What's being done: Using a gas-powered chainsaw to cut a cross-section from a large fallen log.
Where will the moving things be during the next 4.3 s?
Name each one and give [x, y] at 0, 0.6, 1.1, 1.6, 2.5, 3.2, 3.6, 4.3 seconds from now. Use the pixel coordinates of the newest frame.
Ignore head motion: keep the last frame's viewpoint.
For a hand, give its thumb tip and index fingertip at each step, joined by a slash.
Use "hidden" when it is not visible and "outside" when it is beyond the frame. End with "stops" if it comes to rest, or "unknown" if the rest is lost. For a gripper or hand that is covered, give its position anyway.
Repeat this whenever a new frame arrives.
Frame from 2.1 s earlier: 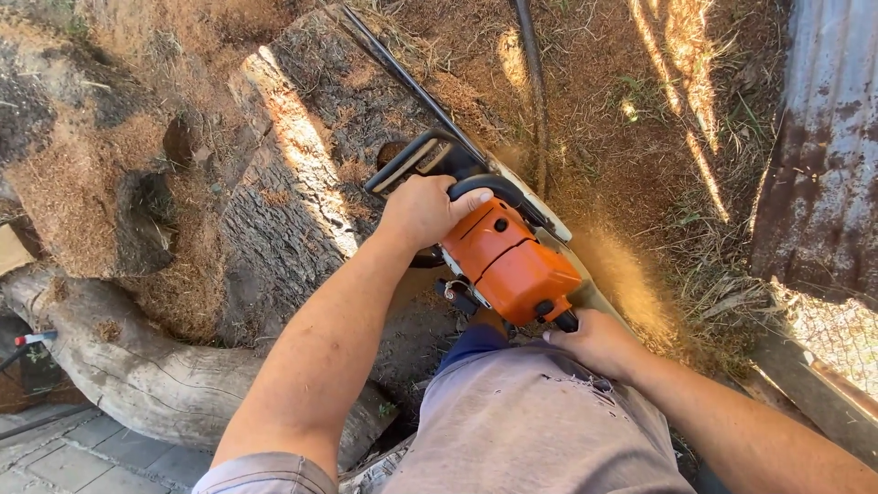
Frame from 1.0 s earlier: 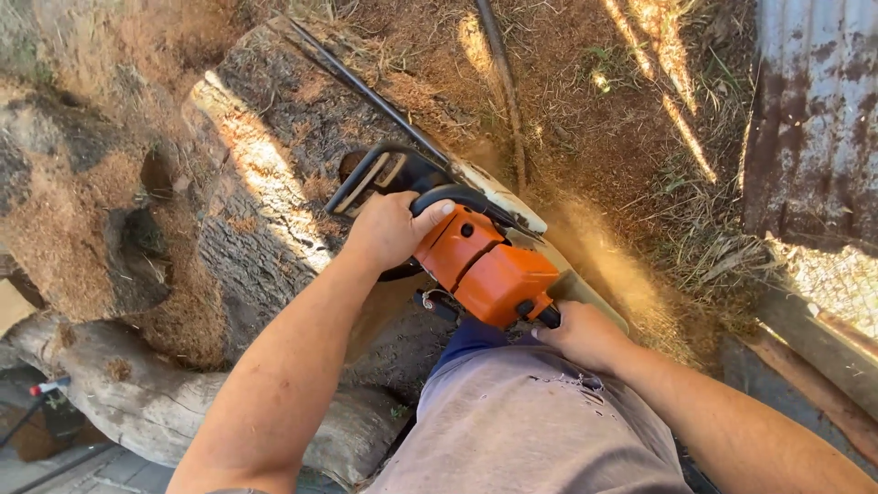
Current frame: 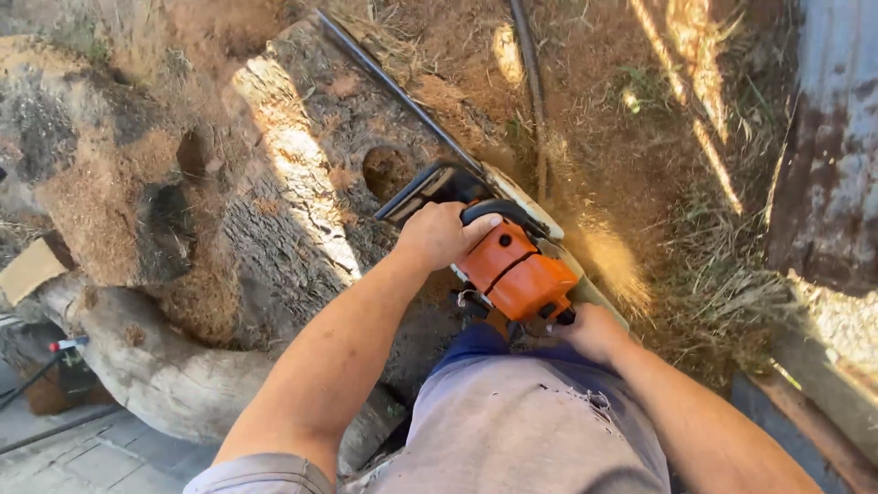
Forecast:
orange and white chainsaw: [498, 246] [479, 244] [466, 245] [458, 247] [452, 246] stops
left hand: [503, 215]/[469, 233] [473, 210]/[446, 225] [454, 209]/[433, 223] [450, 212]/[416, 243] [440, 212]/[413, 234] [436, 211]/[412, 229] [435, 210]/[410, 230] [430, 208]/[411, 222]
right hand: [547, 325]/[559, 331] [527, 324]/[541, 328] [514, 338]/[528, 321] [517, 341]/[527, 290] [513, 342]/[521, 310] [501, 345]/[510, 310] [504, 344]/[514, 324] [504, 343]/[516, 326]

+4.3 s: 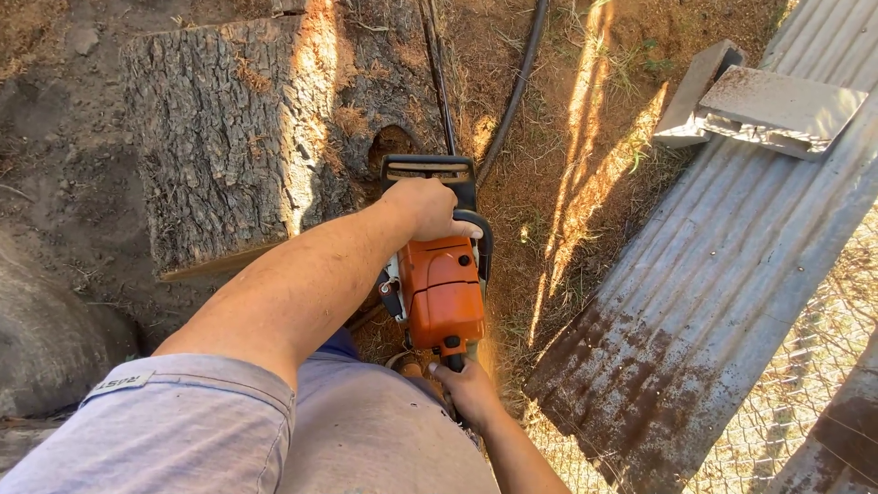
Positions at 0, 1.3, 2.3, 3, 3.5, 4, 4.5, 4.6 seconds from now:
orange and white chainsaw: [446, 261] [469, 290] [460, 293] [458, 280] stops
left hand: [484, 235]/[435, 225] [500, 284]/[473, 264] [479, 280]/[466, 264] [479, 265]/[466, 250] [476, 259]/[465, 247] stops
right hand: [430, 367]/[434, 356] [460, 364]/[457, 369] [448, 362]/[448, 368] [448, 360]/[449, 374] [447, 358]/[452, 370] [443, 354]/[448, 366] stops

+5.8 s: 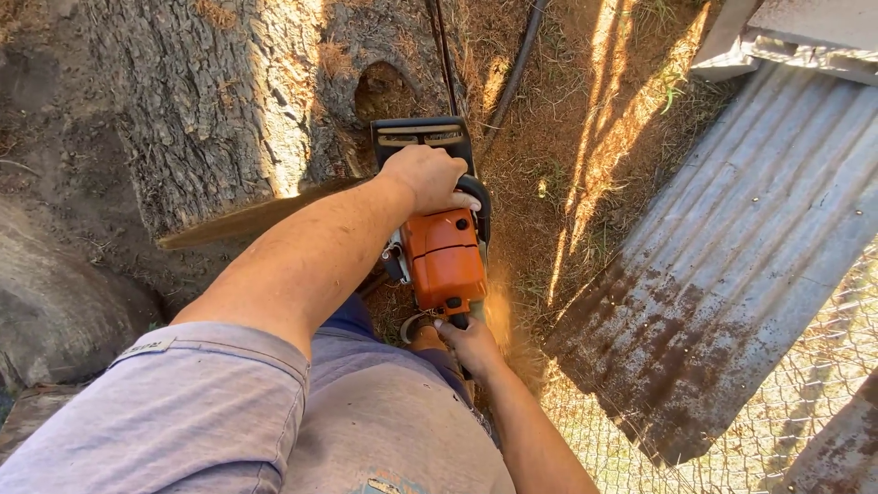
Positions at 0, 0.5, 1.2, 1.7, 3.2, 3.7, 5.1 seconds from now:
orange and white chainsaw: [443, 225] [443, 224] [445, 223] [458, 229] stops
left hand: [475, 204]/[449, 185] [476, 204]/[449, 183] [478, 200]/[451, 179] [484, 212]/[455, 193] [480, 230]/[463, 215] [478, 225]/[462, 213] [472, 218]/[461, 197]
right hand: [434, 319]/[445, 335] [439, 315]/[447, 336] [442, 317]/[452, 342] [454, 319]/[461, 334] [453, 307]/[456, 311] [449, 306]/[453, 311] [451, 311]/[452, 326]

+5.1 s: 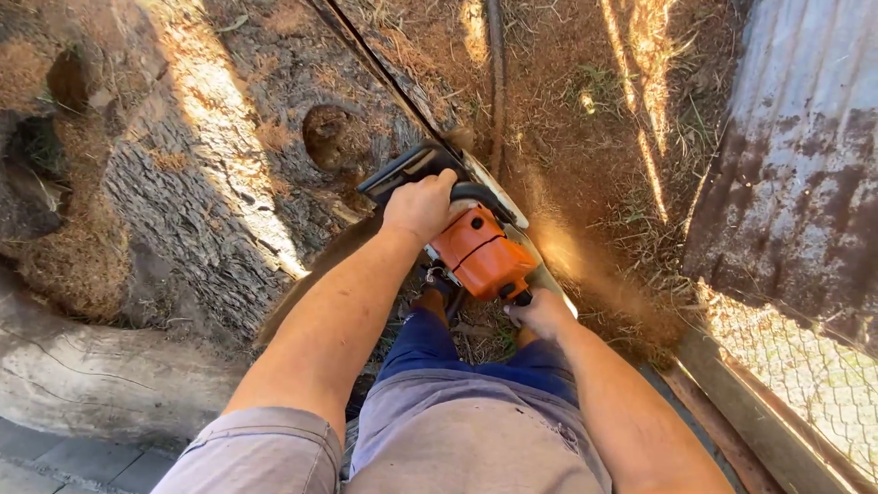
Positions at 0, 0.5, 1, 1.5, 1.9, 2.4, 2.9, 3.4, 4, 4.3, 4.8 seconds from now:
orange and white chainsaw: [469, 228] [468, 228] [467, 228] [468, 226] [468, 227] [467, 225] [475, 228] [489, 230] [484, 226] stops
left hand: [470, 204]/[449, 189] [468, 204]/[448, 187] [463, 202]/[447, 186] [462, 200]/[446, 185] [463, 198]/[446, 183] [464, 198]/[445, 181] [486, 206]/[461, 196] [502, 210]/[477, 206] [490, 207]/[470, 195] [487, 204]/[469, 193] [483, 202]/[466, 189]
right hand: [508, 303]/[516, 317] [506, 305]/[517, 318] [505, 310]/[521, 322] [505, 312]/[518, 319] [504, 311]/[517, 323] [503, 313]/[517, 321] [509, 298]/[521, 298] [506, 281]/[518, 284] [509, 289]/[521, 289] [507, 294]/[521, 294] [506, 296]/[518, 303]

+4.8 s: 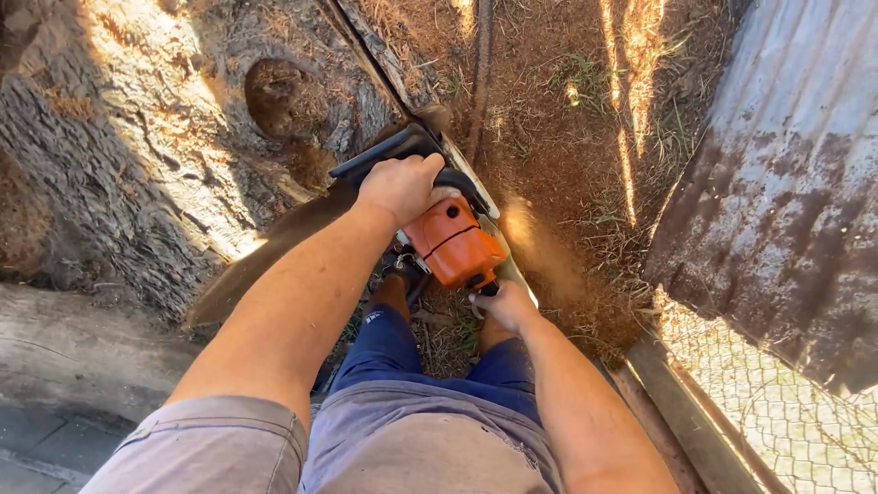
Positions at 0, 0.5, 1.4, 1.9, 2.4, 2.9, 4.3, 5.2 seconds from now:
left hand: [452, 193]/[434, 177] [446, 190]/[430, 172] [449, 189]/[432, 169] [461, 200]/[447, 186] [463, 207]/[453, 200] [456, 196]/[447, 188] [464, 209]/[468, 175] [460, 199]/[471, 171]
right hand: [468, 297]/[480, 305] [465, 298]/[477, 297] [469, 297]/[478, 299] [471, 279]/[479, 287] [470, 274]/[481, 281] [469, 268]/[481, 279] [460, 273]/[477, 285] [456, 280]/[469, 281]

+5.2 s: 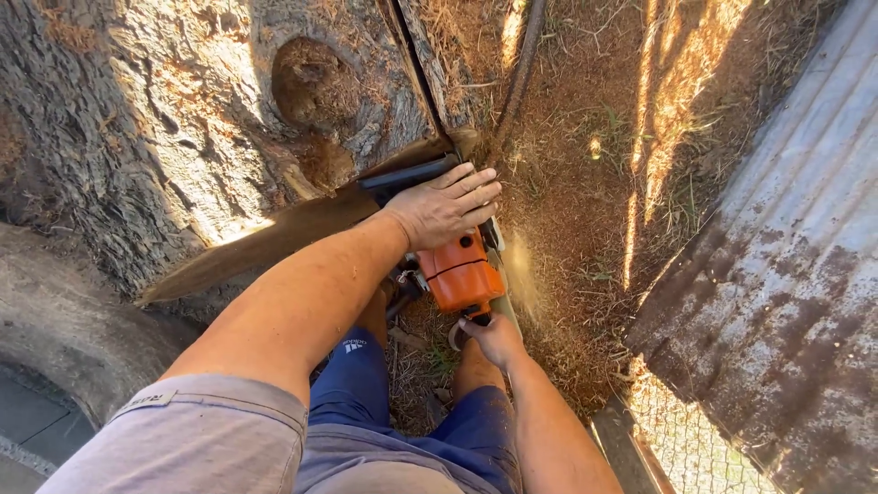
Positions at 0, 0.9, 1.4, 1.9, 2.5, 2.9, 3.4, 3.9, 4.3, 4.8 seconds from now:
left hand: [480, 231]/[499, 205] [479, 231]/[488, 200] [490, 245]/[480, 226] [485, 240]/[483, 223] [486, 234]/[487, 217] [484, 234]/[483, 216] [484, 232]/[482, 215] [482, 230]/[487, 208] stops
right hand: [454, 316]/[465, 318] [465, 316]/[472, 321] [467, 301]/[474, 307] [468, 297]/[476, 301] [471, 296]/[479, 307] [472, 297]/[478, 303] [471, 300]/[479, 307] stops

